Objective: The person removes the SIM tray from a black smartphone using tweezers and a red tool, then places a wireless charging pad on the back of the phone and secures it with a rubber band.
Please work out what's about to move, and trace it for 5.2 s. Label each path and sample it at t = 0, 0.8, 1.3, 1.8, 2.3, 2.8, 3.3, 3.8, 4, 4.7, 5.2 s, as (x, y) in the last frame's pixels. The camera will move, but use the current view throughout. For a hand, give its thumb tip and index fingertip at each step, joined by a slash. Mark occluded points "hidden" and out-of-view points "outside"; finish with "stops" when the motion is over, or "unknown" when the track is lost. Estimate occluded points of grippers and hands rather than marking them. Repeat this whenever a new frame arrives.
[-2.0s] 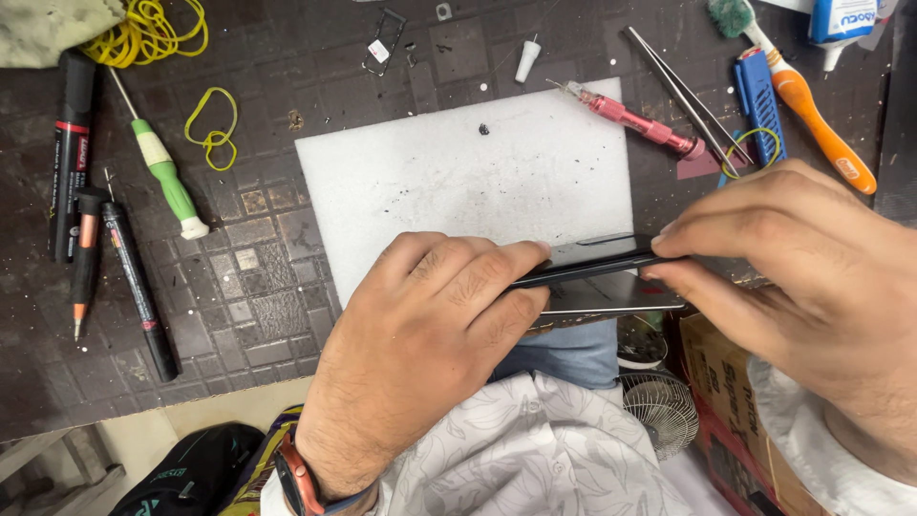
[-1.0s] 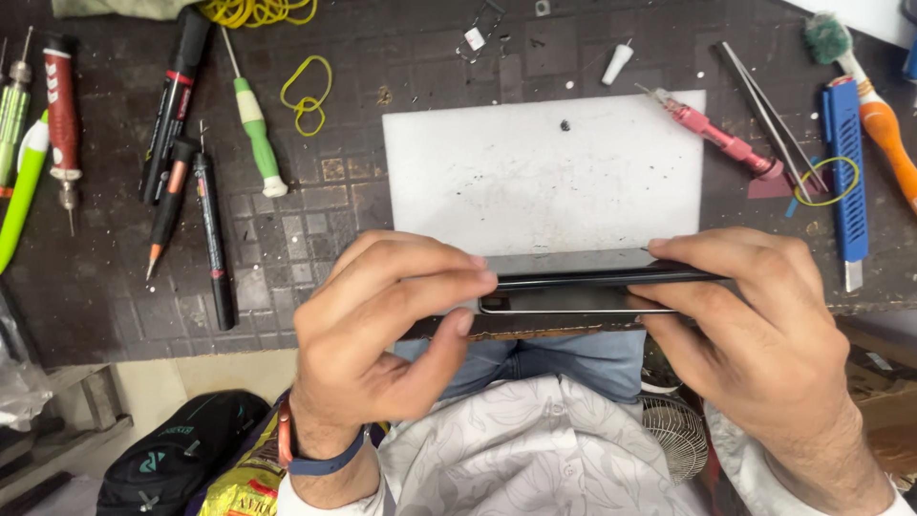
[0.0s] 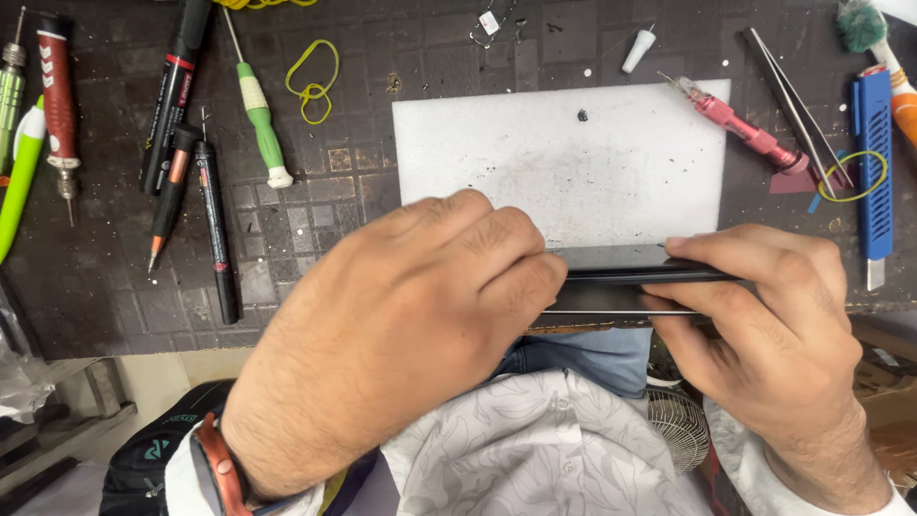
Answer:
black smartphone: (623, 280) (612, 279) (614, 280) (609, 283) (607, 287) (621, 272) (694, 250) (695, 360) (698, 355) (688, 312) (678, 422)
left hand: (526, 300)/(531, 272) (529, 314)/(529, 275) (496, 301)/(492, 269) (502, 296)/(496, 269) (502, 300)/(500, 276) (613, 321)/(595, 296) (630, 287)/(625, 246) (648, 363)/(647, 367) (650, 341)/(666, 357) (640, 295)/(663, 315) (607, 396)/(628, 387)
right hand: (651, 297)/(669, 287) (650, 289)/(667, 281) (649, 293)/(666, 282) (645, 293)/(665, 289) (644, 291)/(667, 289) (652, 293)/(666, 274) (711, 297)/(777, 237) (702, 385)/(834, 384) (712, 394)/(855, 399) (730, 353)/(824, 340) (842, 454)/outside

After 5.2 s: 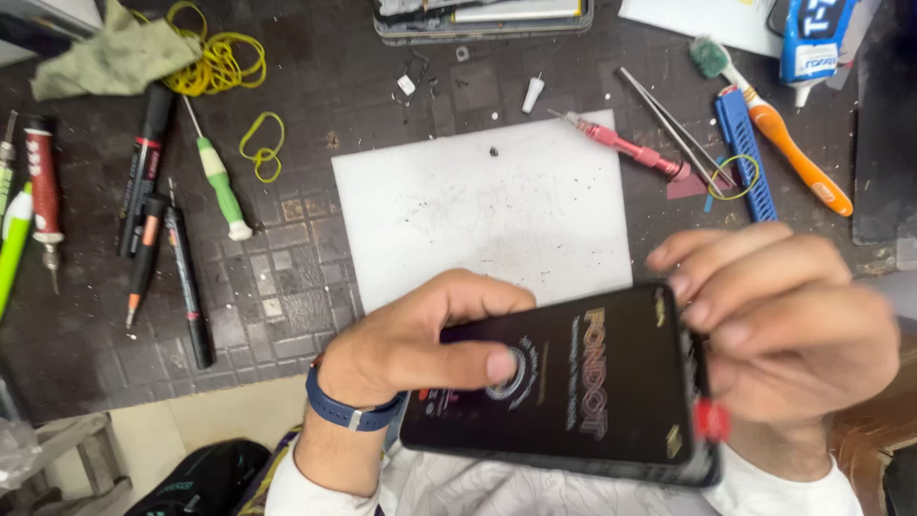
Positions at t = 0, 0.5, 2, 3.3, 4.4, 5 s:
black smartphone: (559, 381) (538, 424) (524, 241) (521, 256) (520, 258) (522, 266)
left hand: (499, 369)/(532, 366) (486, 408)/(521, 380) (487, 240)/(524, 257) (498, 274)/(524, 260) (492, 287)/(477, 199) (474, 299)/(491, 227)
right hand: (683, 382)/(744, 302) (696, 457)/(718, 376) (556, 337)/(659, 302) (546, 416)/(563, 375) (575, 200)/(588, 160) (595, 206)/(593, 168)

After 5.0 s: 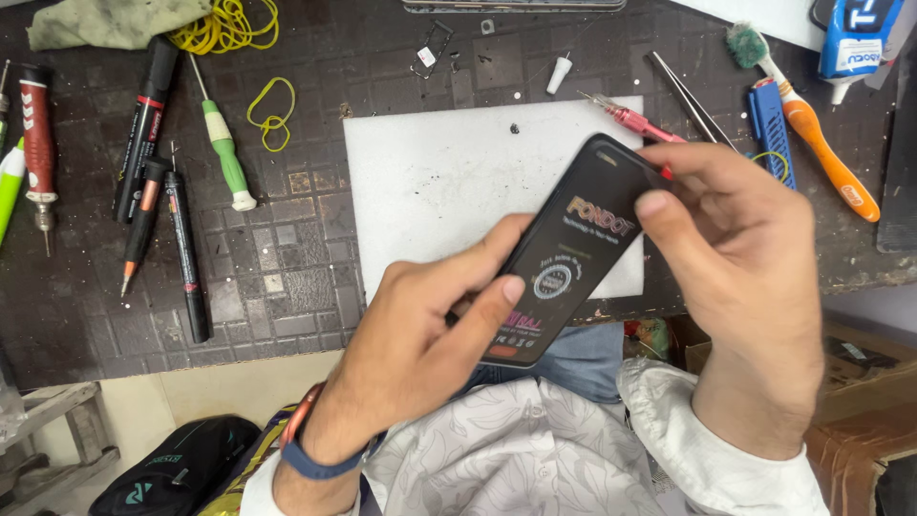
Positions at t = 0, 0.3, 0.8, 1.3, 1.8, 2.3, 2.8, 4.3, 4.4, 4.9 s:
black smartphone: (562, 255) (608, 292) (607, 322) (545, 310) (526, 339) (556, 383) (590, 411) (611, 463) (586, 450) (598, 412)
yellow rubber band: (769, 168) (769, 168) (769, 168) (769, 168) (769, 168) (759, 185) (827, 241) (716, 376) (767, 343) (604, 411)
left hand: (513, 285)/(533, 212) (523, 356)/(572, 271) (542, 368)/(594, 303) (530, 328)/(531, 220) (521, 269)/(581, 244) (563, 327)/(621, 279) (606, 377)/(638, 272) (601, 479)/(624, 424) (583, 458)/(590, 421) (616, 411)/(616, 397)
right hand: (644, 198)/(642, 159) (726, 253)/(700, 223) (633, 328)/(632, 287) (623, 362)/(627, 325) (565, 401)/(588, 379) (793, 194)/(824, 172) (885, 229)/outside (899, 350)/(844, 384) outside (669, 449)/(651, 411)

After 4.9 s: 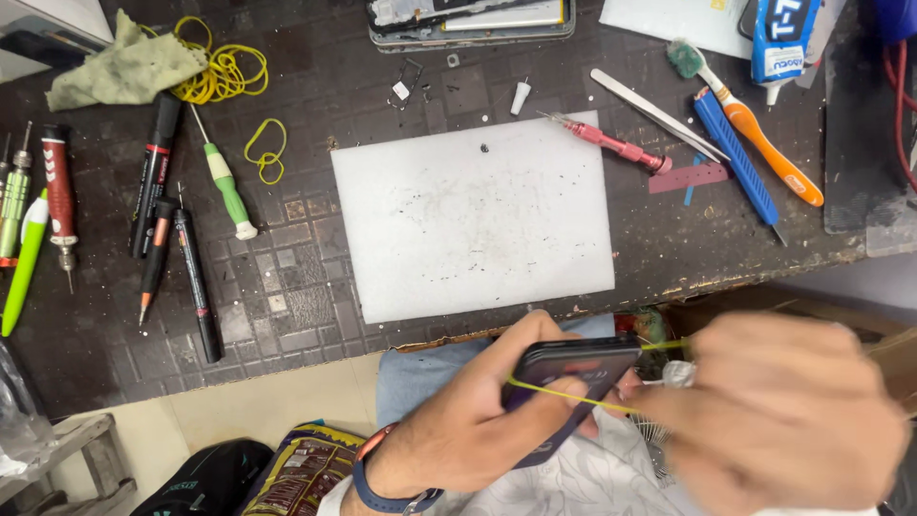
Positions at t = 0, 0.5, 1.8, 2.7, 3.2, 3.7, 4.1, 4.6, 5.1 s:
black smartphone: (566, 390) (620, 466) (550, 421) (562, 370) (523, 441) (478, 459) (426, 418) (492, 393) (509, 417)
yellow rubber band: (580, 394) (630, 345) (570, 363) (463, 356) outside (454, 502) (437, 489) (501, 469) (480, 493)
yellow rubber band: (264, 142) (264, 142) (264, 142) (264, 142) (264, 142) (256, 151) (238, 113) (501, 292) (523, 310)
left hand: (580, 387)/(583, 375) outside/(637, 376) (511, 339)/(548, 296) (491, 376)/(505, 310) (461, 437)/(578, 374) (377, 410)/(527, 363) (313, 381)/(422, 274) (386, 338)/(507, 310) (447, 334)/(535, 365)
right hand: (630, 416)/(606, 380) (664, 390)/(632, 348) (631, 392)/(619, 328) (668, 390)/(686, 348) (564, 331)/(537, 316) (290, 151)/(273, 138) (272, 117)/(271, 96) (521, 273)/(520, 286) (674, 373)/(632, 308)

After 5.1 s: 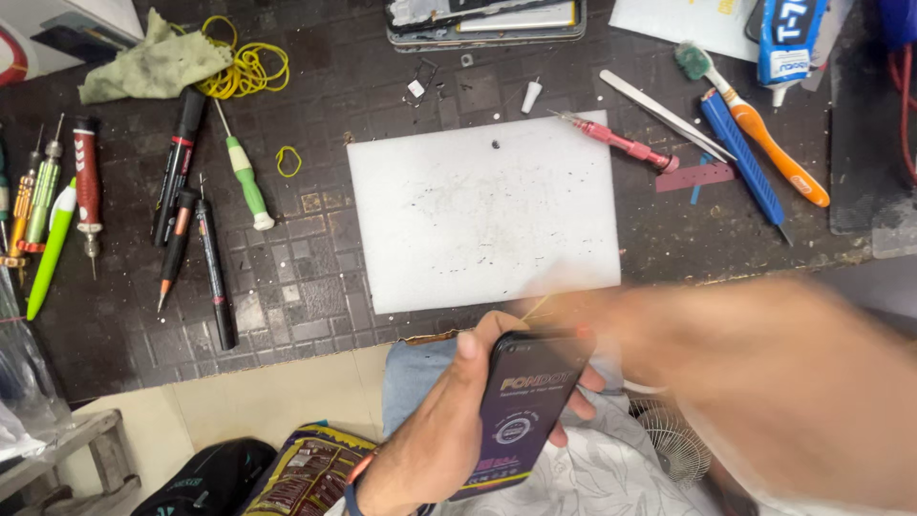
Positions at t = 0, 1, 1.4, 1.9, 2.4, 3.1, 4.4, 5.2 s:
black smartphone: (519, 413) (577, 401) (516, 398) (515, 363) (536, 245) (525, 227) (529, 219) (529, 219)
yellow rubber band: (491, 482) (511, 476) (518, 474) (540, 441) hidden hidden (601, 201) (601, 201)
yellow rubber band: (536, 308) (550, 393) (520, 355) (498, 323) (480, 228) (472, 222) (467, 204) (467, 204)
black SIM tray: (420, 82) (420, 82) (420, 82) (420, 82) (420, 82) (432, 84) (580, 253) (571, 253)
white SIM card: (415, 89) (415, 89) (415, 89) (415, 89) (415, 89) hidden (524, 267) (535, 254)
left hand: (462, 329)/(545, 365) (569, 453)/(572, 340) (554, 387)/(546, 322) (460, 343)/(509, 275) (381, 193)/(370, 153) (428, 95)/(415, 94) (511, 267)/(517, 246) (527, 264)/(526, 237)
right hand: (683, 372)/(643, 308) (575, 477)/(559, 426) (579, 416)/(621, 360) (567, 398)/(573, 329) (594, 236)/(572, 202) (560, 208)/(537, 174) (597, 247)/(605, 218) (588, 254)/(598, 230)

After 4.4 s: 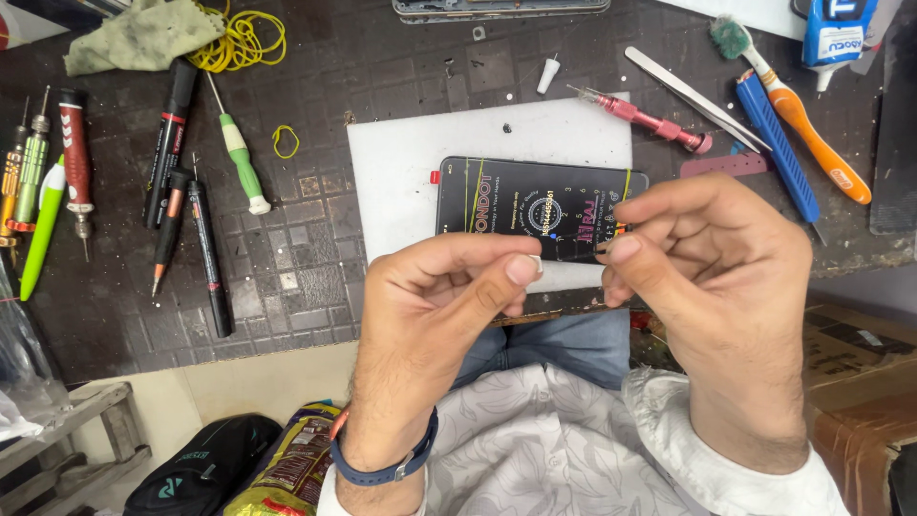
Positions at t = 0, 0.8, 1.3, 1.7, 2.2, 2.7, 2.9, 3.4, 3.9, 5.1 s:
black smartphone: (542, 211) (542, 211) (542, 211) (542, 211) (552, 203) (554, 227) (551, 230) (548, 228) (549, 214) (545, 216)
yellow rubber band: (625, 193) (625, 193) (625, 193) (625, 193) (620, 203) (627, 236) (630, 236) (621, 214) (630, 204) (632, 211)
yellow rubber band: (473, 195) (473, 195) (473, 195) (473, 195) (474, 193) (471, 216) (468, 227) (487, 227) (492, 214) (474, 220)
black SIM tray: (599, 249) (588, 249) (572, 250) (569, 251) (626, 219) (649, 221) (651, 224) (652, 210) (623, 190) (605, 192)
white SIM card: (536, 265) (548, 249) (546, 247) (548, 250) (609, 221) (632, 219) (634, 225) (636, 207) (608, 187) (590, 191)
left hand: (521, 265)/(529, 241) (540, 261)/(539, 231) (541, 258)/(539, 231) (543, 259)/(547, 237) (521, 241)/(476, 130) (510, 260)/(469, 179) (512, 261)/(463, 190) (528, 247)/(504, 182) (517, 271)/(510, 156) (457, 280)/(490, 149)
right hand: (618, 242)/(629, 211) (607, 250)/(619, 223) (595, 258)/(610, 231) (593, 251)/(601, 225) (659, 216)/(664, 200) (676, 217)/(683, 205) (682, 222)/(686, 210) (681, 198)/(686, 186) (654, 181)/(656, 175) (633, 189)/(639, 185)

